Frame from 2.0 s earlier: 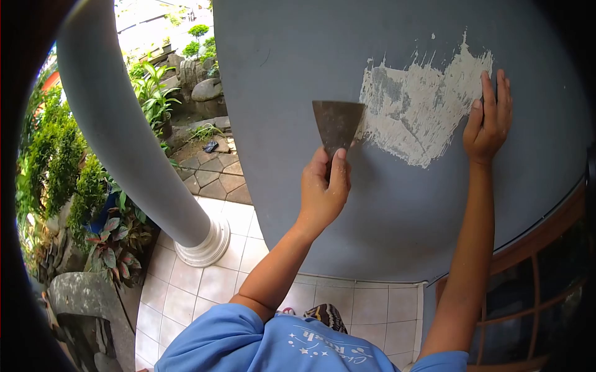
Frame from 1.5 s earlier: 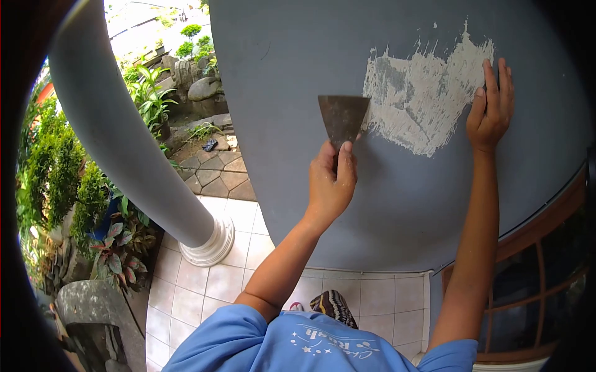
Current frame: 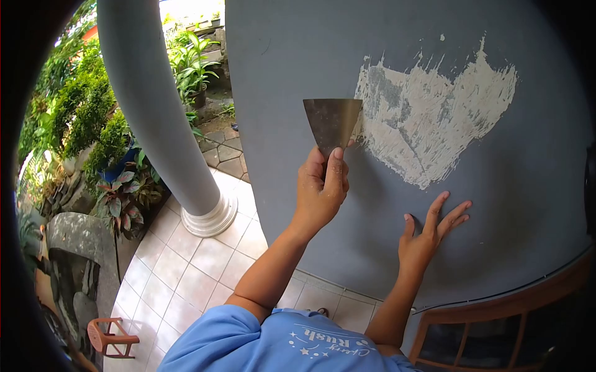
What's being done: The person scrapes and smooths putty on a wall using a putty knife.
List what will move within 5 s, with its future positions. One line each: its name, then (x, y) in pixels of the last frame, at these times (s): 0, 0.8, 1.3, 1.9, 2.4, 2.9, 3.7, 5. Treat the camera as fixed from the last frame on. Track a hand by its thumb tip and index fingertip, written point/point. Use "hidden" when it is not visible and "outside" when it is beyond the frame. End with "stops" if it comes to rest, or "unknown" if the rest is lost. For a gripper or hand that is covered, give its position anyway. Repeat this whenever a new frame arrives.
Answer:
metal putty knife: (332, 131) (335, 125) (331, 138) (341, 114) (334, 120) (330, 125) (331, 162) (486, 201)
left hand: (341, 147)/(349, 143) (343, 139)/(352, 138) (338, 154)/(345, 151) (349, 133)/(356, 132) (342, 139)/(353, 140) (340, 139)/(349, 140) (338, 176)/(345, 174) (438, 155)/(461, 130)

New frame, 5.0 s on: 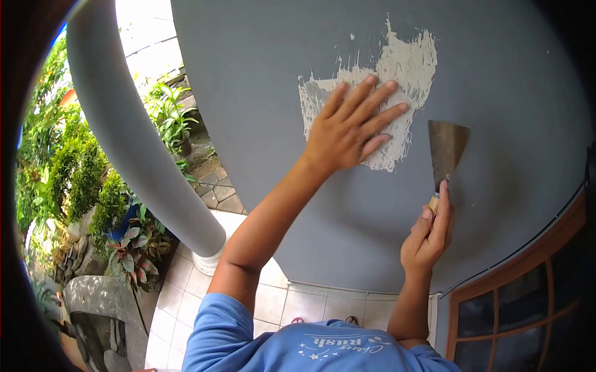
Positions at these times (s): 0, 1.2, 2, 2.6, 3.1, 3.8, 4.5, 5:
metal putty knife: (445, 160) (366, 82) (361, 107) (364, 109) (357, 96) (380, 104) (366, 78) (353, 106)
left hand: (388, 136)/(402, 107) outside (285, 51)/(278, 12) (282, 70)/(268, 32) unknown
right hand: (434, 207)/(445, 181) (368, 137)/(371, 107) (362, 155)/(369, 127) (369, 153)/(370, 127) (360, 143)/(363, 119) (380, 152)/(380, 126) (362, 132)/(366, 111) (343, 142)/(353, 120)

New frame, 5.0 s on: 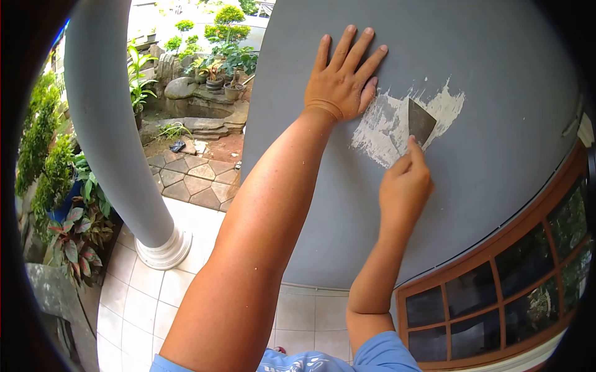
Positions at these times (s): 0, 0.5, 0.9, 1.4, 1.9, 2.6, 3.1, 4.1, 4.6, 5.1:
metal putty knife: (419, 126) (421, 117) (420, 126) (416, 121) (419, 123) (428, 126) (418, 114) (403, 121) (414, 112) (422, 113)
right hand: (409, 149)/(411, 134) (413, 151)/(415, 134) (410, 156)/(413, 140) (400, 150)/(405, 132) (410, 155)/(410, 135) (423, 157)/(425, 139) (404, 148)/(406, 131) (395, 151)/(400, 132) (397, 139)/(408, 123) (403, 141)/(412, 129)

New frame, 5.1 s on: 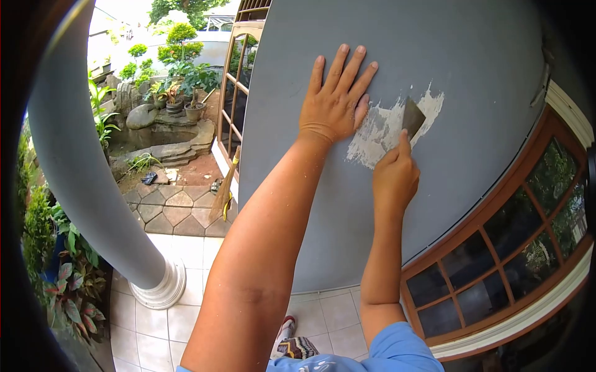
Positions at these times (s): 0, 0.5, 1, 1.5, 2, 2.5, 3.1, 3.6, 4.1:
metal putty knife: (412, 121) (403, 131) (409, 126) (414, 119) (417, 119) (413, 112) (415, 127) (428, 126) (419, 130)
right hand: (398, 150)/(403, 136) (395, 159)/(401, 143) (400, 153)/(405, 137) (396, 150)/(405, 132) (405, 150)/(412, 133) (403, 140)/(413, 124) (404, 158)/(413, 138) (413, 153)/(422, 138) (405, 160)/(414, 142)

